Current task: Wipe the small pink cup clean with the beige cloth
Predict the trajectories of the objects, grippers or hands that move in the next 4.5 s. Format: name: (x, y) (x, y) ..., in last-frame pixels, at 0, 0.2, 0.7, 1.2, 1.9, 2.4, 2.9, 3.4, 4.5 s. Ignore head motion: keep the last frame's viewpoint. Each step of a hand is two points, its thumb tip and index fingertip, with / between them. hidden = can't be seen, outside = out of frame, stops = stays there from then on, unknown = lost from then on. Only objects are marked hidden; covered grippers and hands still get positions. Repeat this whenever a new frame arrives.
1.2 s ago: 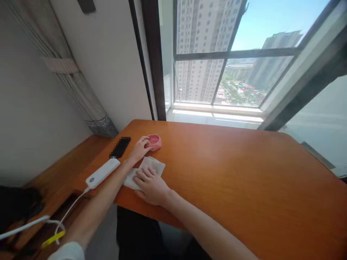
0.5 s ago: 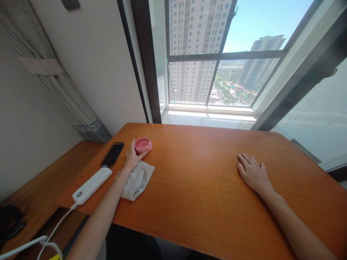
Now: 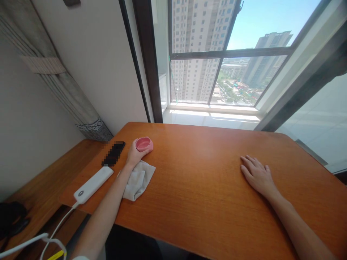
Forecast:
small pink cup: (144, 145) (145, 145) (169, 148) (194, 161) (193, 162) (193, 162) (193, 162) (193, 162) (184, 173)
beige cloth: (139, 181) (139, 181) (139, 181) (139, 181) (139, 177) (138, 175) (205, 200) (205, 200) (197, 166)
left hand: (150, 149)/(139, 138) (151, 151)/(140, 139) (176, 158)/(165, 139) (201, 174)/(191, 151) (137, 180)/(137, 176) (147, 178)/(147, 167) (214, 238)/(221, 211) (188, 178)/(187, 148) (180, 152)/(195, 161)
right hand: (243, 165)/(241, 158) (243, 164)/(241, 158) (243, 165)/(241, 158) (243, 165)/(241, 158) (243, 164)/(241, 158) (243, 165)/(241, 158) (244, 164)/(242, 156) (184, 234)/(180, 196) (197, 183)/(196, 165)

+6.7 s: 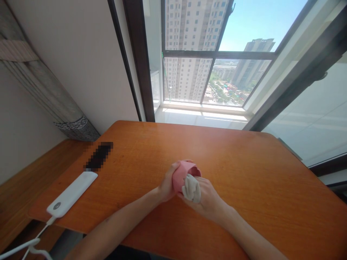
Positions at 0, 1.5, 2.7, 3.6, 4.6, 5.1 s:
beige cloth: (191, 188) (200, 178) (201, 178) (202, 174) stops
left hand: (178, 160)/(192, 163) (178, 167)/(186, 158) (194, 197)/(189, 167) (192, 192)/(188, 161) (192, 198)/(187, 162) (194, 194)/(190, 165)
right hand: (179, 193)/(187, 197) (184, 176)/(187, 181) (189, 175)/(186, 169) (190, 172)/(188, 166) stops

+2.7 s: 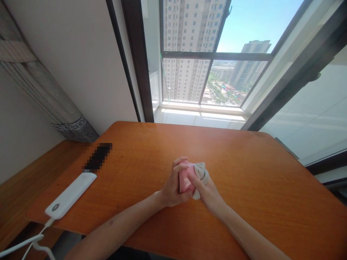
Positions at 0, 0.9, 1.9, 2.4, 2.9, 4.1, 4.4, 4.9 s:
beige cloth: (200, 177) (201, 173) (203, 173) (201, 173) (200, 174) (188, 188) (198, 178) (196, 182)
left hand: (193, 196)/(188, 167) (191, 191)/(187, 160) (191, 197)/(186, 162) (193, 193)/(189, 165) (192, 197)/(187, 165) (177, 163)/(189, 163) (180, 171)/(185, 161) (179, 174)/(183, 159)
right hand: (188, 174)/(185, 169) (189, 171)/(187, 165) (192, 169)/(188, 163) (191, 171)/(186, 164) (189, 174)/(185, 165) (178, 196)/(183, 200) (181, 181)/(182, 172) (179, 188)/(182, 183)

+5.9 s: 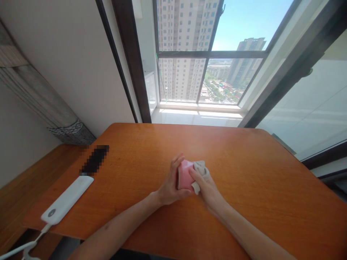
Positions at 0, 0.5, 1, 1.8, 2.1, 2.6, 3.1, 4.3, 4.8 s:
small pink cup: (186, 175) (187, 176) (185, 175) (185, 176) (181, 177) (186, 180) (184, 185) (190, 177) (189, 179)
beige cloth: (200, 173) (202, 171) (198, 173) (214, 156) (192, 170) (198, 167) (192, 182) (200, 168) (200, 165)
left hand: (188, 191)/(183, 159) (192, 201)/(184, 161) (185, 188)/(184, 159) (178, 171)/(188, 164) (180, 173)/(187, 162) (184, 188)/(188, 166) (192, 191)/(194, 176) (196, 194)/(192, 165) (193, 200)/(190, 162)
right hand: (190, 170)/(188, 169) (192, 166)/(188, 164) (187, 172)/(186, 172) (209, 166)/(208, 155) (194, 185)/(189, 176) (188, 171)/(183, 158) (192, 179)/(183, 168) (195, 170)/(190, 157) (191, 169)/(186, 155)

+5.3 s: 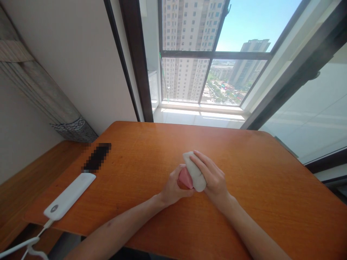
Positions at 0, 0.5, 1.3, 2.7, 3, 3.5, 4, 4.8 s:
small pink cup: (187, 178) (190, 173) (181, 171) (178, 173) (180, 173) (183, 172) stops
beige cloth: (195, 172) (203, 163) (192, 168) (187, 172) (184, 175) (197, 168) (199, 167) (200, 165)
left hand: (197, 192)/(191, 171) (192, 186)/(187, 162) (189, 177)/(178, 162) (181, 174)/(179, 167) (184, 177)/(184, 170) (180, 171)/(178, 164) (181, 172)/(176, 165) (184, 172)/(180, 164)
right hand: (197, 170)/(191, 157) (197, 167)/(196, 151) (192, 170)/(192, 154) (189, 178)/(182, 159) (187, 176)/(178, 163) (192, 170)/(193, 155) (192, 172)/(193, 156) (194, 170)/(196, 155)

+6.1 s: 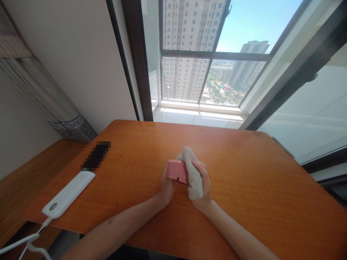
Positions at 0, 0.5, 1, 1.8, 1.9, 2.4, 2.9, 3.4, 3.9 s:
small pink cup: (178, 172) (174, 171) (175, 171) (174, 172) (173, 172) (168, 167) (173, 172) (179, 179) (181, 185)
beige cloth: (192, 172) (185, 172) (185, 174) (189, 179) (187, 176) (180, 174) (176, 174) (191, 183) (189, 186)
left hand: (177, 167)/(178, 168) (184, 170)/(178, 162) (182, 170)/(178, 159) (177, 165)/(177, 159) (175, 164)/(178, 159) (176, 163)/(177, 161) unknown
right hand: (187, 179)/(193, 163) (186, 178)/(184, 162) (184, 177)/(181, 162) (185, 182)/(187, 167) (186, 181)/(193, 165) (180, 183)/(183, 163) (175, 183)/(172, 164) (191, 162)/(182, 156) (191, 180)/(184, 160)

